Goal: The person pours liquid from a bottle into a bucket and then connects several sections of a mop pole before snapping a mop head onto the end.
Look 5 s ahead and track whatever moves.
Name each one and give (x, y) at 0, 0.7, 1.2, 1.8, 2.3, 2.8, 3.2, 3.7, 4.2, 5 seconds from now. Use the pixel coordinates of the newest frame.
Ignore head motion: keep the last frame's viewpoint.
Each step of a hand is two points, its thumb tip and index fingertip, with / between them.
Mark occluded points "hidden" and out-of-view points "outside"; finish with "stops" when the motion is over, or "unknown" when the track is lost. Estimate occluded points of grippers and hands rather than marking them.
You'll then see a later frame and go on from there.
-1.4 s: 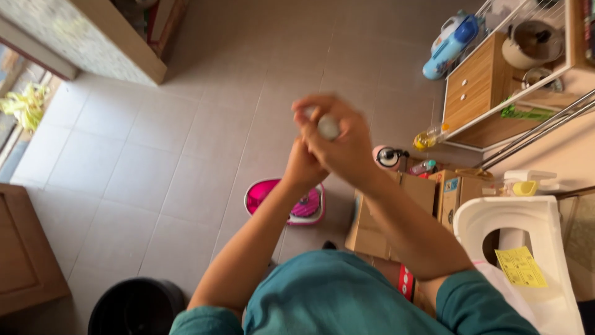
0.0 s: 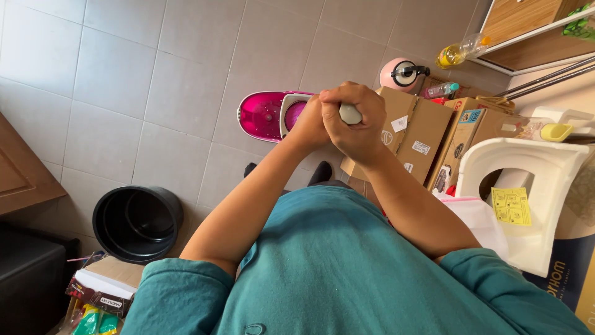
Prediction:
spin mop with pink grip and round pink head: (337, 114) (333, 97) (343, 87) (341, 88) (343, 83) (318, 109) (312, 117) (319, 118) (277, 99) (257, 124)
left hand: (350, 116)/(348, 107) (342, 105)/(335, 101) (375, 87)/(365, 72) (360, 94)/(351, 89) (354, 103)/(357, 85) (350, 111)/(352, 86) (345, 119)/(344, 106) (343, 122)/(344, 109) (299, 85)/(289, 103) (260, 121)/(245, 127)
right hand: (325, 95)/(328, 94) (307, 69)/(314, 62) (342, 11)/(360, 26) (336, 15)/(366, 9) (307, 88)/(318, 64) (294, 76)/(305, 70) (295, 95)/(301, 94) (310, 105)/(308, 84) (323, 110)/(326, 90) (276, 105)/(274, 114)

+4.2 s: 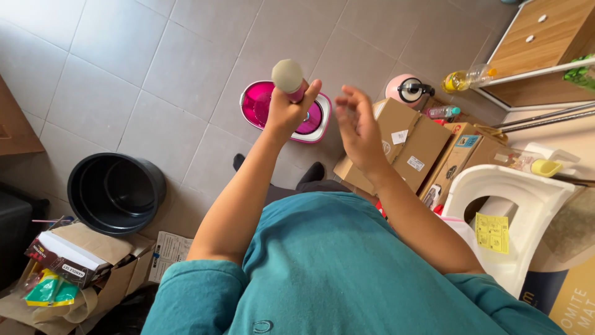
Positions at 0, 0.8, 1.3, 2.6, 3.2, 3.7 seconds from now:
spin mop with pink grip and round pink head: (295, 94) (269, 116) (233, 95) outside outside outside
left hand: (318, 84)/(306, 100) (276, 114)/(259, 118) (218, 98)/(199, 100) outside outside outside
right hand: (339, 113)/(344, 93) (288, 99)/(284, 107) (266, 83)/(260, 96) outside outside outside

